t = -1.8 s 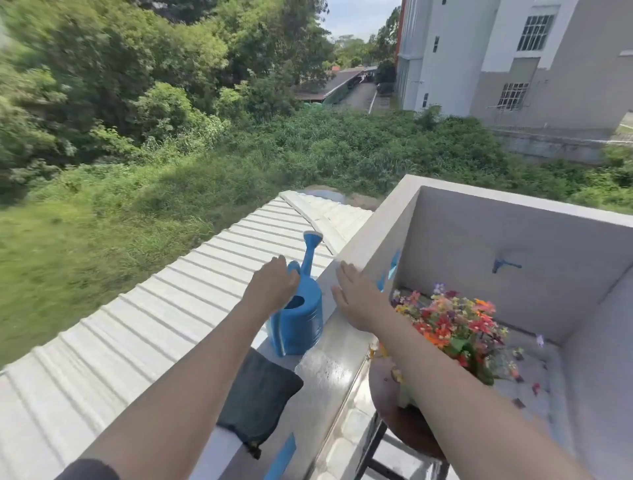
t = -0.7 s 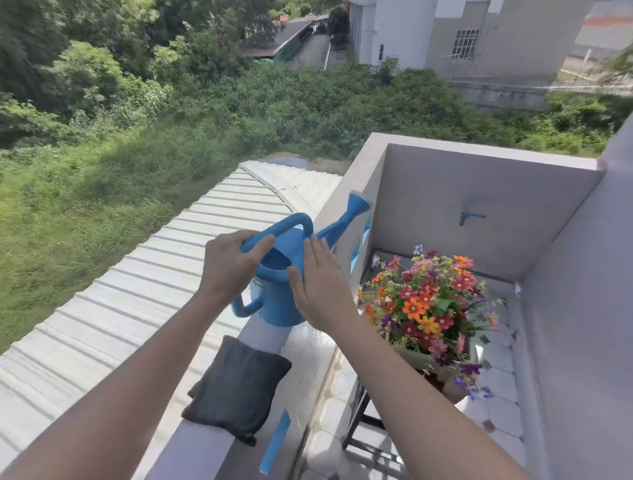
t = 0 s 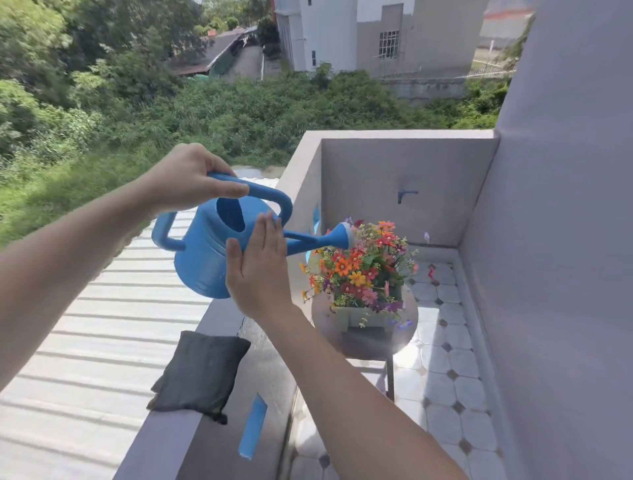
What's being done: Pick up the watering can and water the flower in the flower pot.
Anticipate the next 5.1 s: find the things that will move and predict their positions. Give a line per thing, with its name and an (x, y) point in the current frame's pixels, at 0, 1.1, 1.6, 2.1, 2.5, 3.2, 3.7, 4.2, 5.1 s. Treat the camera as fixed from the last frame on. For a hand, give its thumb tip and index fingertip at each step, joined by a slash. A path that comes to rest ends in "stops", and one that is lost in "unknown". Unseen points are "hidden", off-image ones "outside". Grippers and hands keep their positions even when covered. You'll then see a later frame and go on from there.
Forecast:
blue watering can: (220, 242) (182, 241) (182, 243) (201, 231) (206, 234) hidden hidden hidden hidden
left hand: (249, 187)/(243, 194) (255, 193)/(242, 195) (257, 194)/(240, 198) (277, 185)/(261, 190) (290, 191)/(273, 193) unknown
right hand: (231, 238)/(263, 216) (197, 240)/(244, 220) (201, 239)/(245, 219) (221, 226)/(264, 210) (227, 228)/(271, 213) unknown

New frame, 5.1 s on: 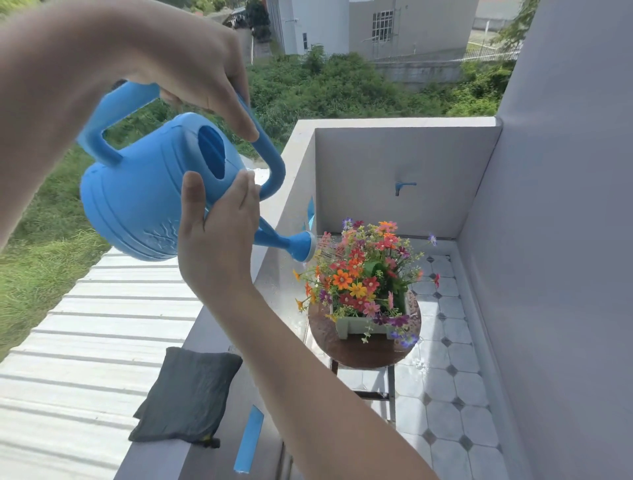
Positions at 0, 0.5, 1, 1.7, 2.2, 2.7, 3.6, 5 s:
blue watering can: hidden hidden hidden (194, 201) (195, 231) (194, 217) (238, 274) (234, 268)

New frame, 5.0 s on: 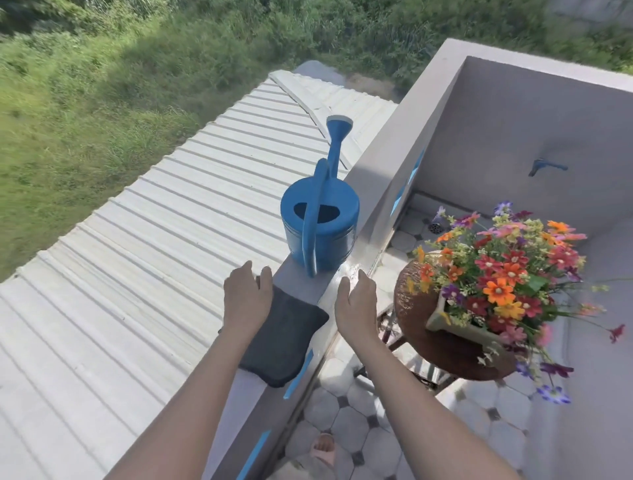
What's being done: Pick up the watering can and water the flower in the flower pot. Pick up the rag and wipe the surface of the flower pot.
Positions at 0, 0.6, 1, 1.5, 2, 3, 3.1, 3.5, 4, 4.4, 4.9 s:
dark gray rag: (280, 335) (281, 335) (426, 397) (456, 417) (416, 360) (452, 269) (461, 280) (451, 251) (471, 246) (466, 255) (496, 310)
pale green flower pot with colorful flowers: (494, 292) (494, 292) (494, 292) (494, 292) (466, 288) (491, 269) (496, 268) (494, 267) (496, 261) (499, 262) (505, 256)
left hand: (266, 270)/(263, 278) (275, 292)/(267, 292) (415, 365)/(423, 360) (418, 372)/(434, 369) (398, 345)/(404, 344) (466, 278)/(457, 253) (463, 290)/(476, 268) (463, 248)/(437, 232) (464, 258)/(473, 241) (463, 277)/(471, 251) (494, 322)/(507, 311)
right hand: (339, 283)/(352, 274) (323, 304)/(328, 311) (471, 318)/(472, 322) (599, 386)/(583, 369) (510, 347)/(495, 331) (508, 286)/(517, 302) (511, 284)/(522, 302) (514, 280)/(528, 304) (520, 277)/(518, 282) (524, 277)/(522, 286) (529, 273)/(538, 288)

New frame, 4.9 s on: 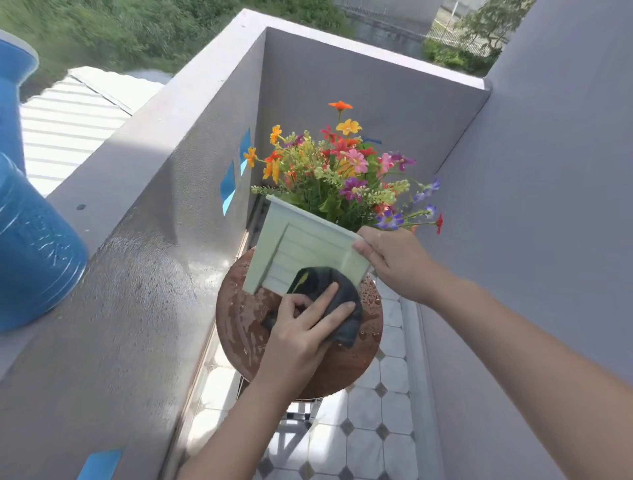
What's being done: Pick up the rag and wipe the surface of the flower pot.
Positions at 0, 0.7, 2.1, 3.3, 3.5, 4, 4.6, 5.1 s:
dark gray rag: (324, 300) (295, 249) (269, 251) (361, 231) (307, 215) (294, 240) (330, 259) (338, 306)
pale green flower pot with colorful flowers: (324, 226) (321, 230) (334, 233) (380, 256) (374, 249) (364, 254) stops
left hand: (333, 313)/(345, 294) (290, 261)/(301, 234) (283, 202)/(287, 234) (358, 250)/(373, 217) (314, 217)/(312, 224) (289, 242)/(285, 247) (338, 256)/(340, 251) (350, 326)/(346, 287)
right hand: (354, 240)/(368, 255) (353, 250)/(361, 266) (329, 224)/(343, 255) (419, 250)/(411, 276) (418, 251)/(408, 277) (413, 261)/(411, 285) (412, 261)/(406, 288) (416, 260)/(412, 288)

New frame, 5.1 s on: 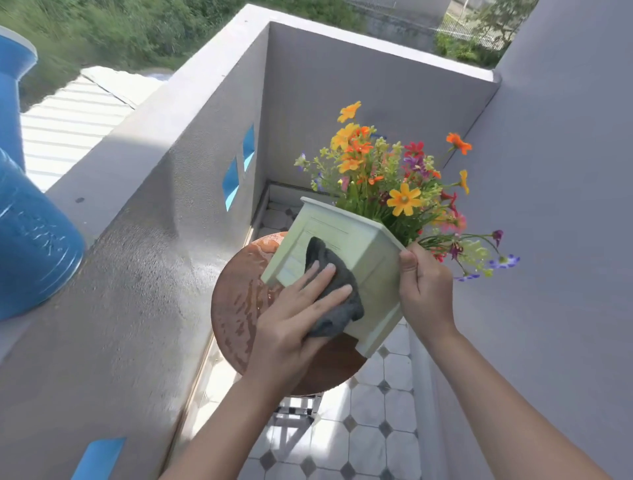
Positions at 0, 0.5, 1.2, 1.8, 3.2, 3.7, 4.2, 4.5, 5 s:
dark gray rag: (332, 289) (279, 250) (283, 275) (287, 293) (308, 236) (310, 249) (348, 301) (335, 250) (288, 266)
pale green flower pot with colorful flowers: (364, 240) (358, 250) (364, 252) (342, 248) (393, 257) (389, 248) (389, 241) (391, 246) (374, 247)
left hand: (344, 308)/(341, 271) (285, 209)/(283, 241) (307, 206)/(292, 217) (292, 218)/(278, 254) (313, 227)/(320, 239) (317, 243)/(314, 253) (359, 329)/(366, 293) (345, 247)/(340, 220) (287, 206)/(287, 232)
right hand: (410, 246)/(408, 274) (410, 253)/(408, 278) (428, 274)/(419, 264) (357, 251)/(359, 276) (429, 268)/(426, 287) (429, 255)/(427, 279) (429, 246)/(432, 275) (427, 249)/(433, 274) (417, 257)/(417, 278)

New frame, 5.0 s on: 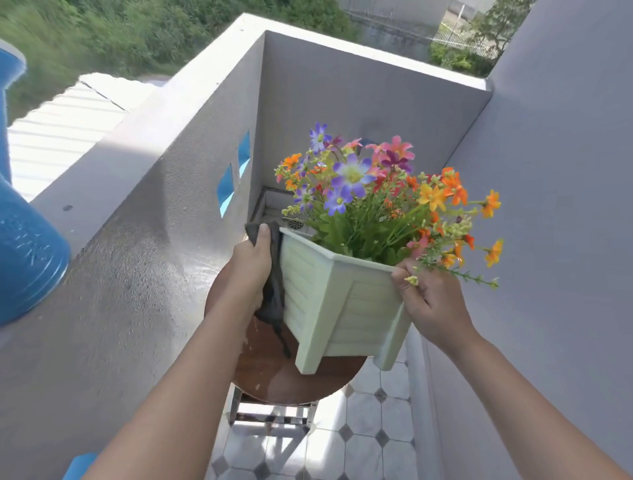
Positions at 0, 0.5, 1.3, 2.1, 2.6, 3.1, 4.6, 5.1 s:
dark gray rag: (271, 277) (256, 288) (288, 295) (308, 253) (308, 257) (308, 281) (265, 285) (288, 313)
pale green flower pot with colorful flowers: (354, 259) (336, 259) (357, 265) (379, 275) (386, 273) (385, 268) (342, 258) (349, 255)
left hand: (268, 218)/(271, 243) (275, 232)/(267, 233) (305, 233)/(290, 261) (308, 229)/(320, 230) (310, 241)/(316, 257) (310, 270)/(313, 296) (291, 246)/(283, 244) (290, 252)/(278, 267)
right hand: (395, 270)/(395, 292) (400, 257)/(382, 251) (364, 284)/(362, 287) (411, 281)/(396, 291) (416, 279)/(406, 294) (405, 270)/(409, 296) (414, 275)/(413, 253) (338, 274)/(346, 266)

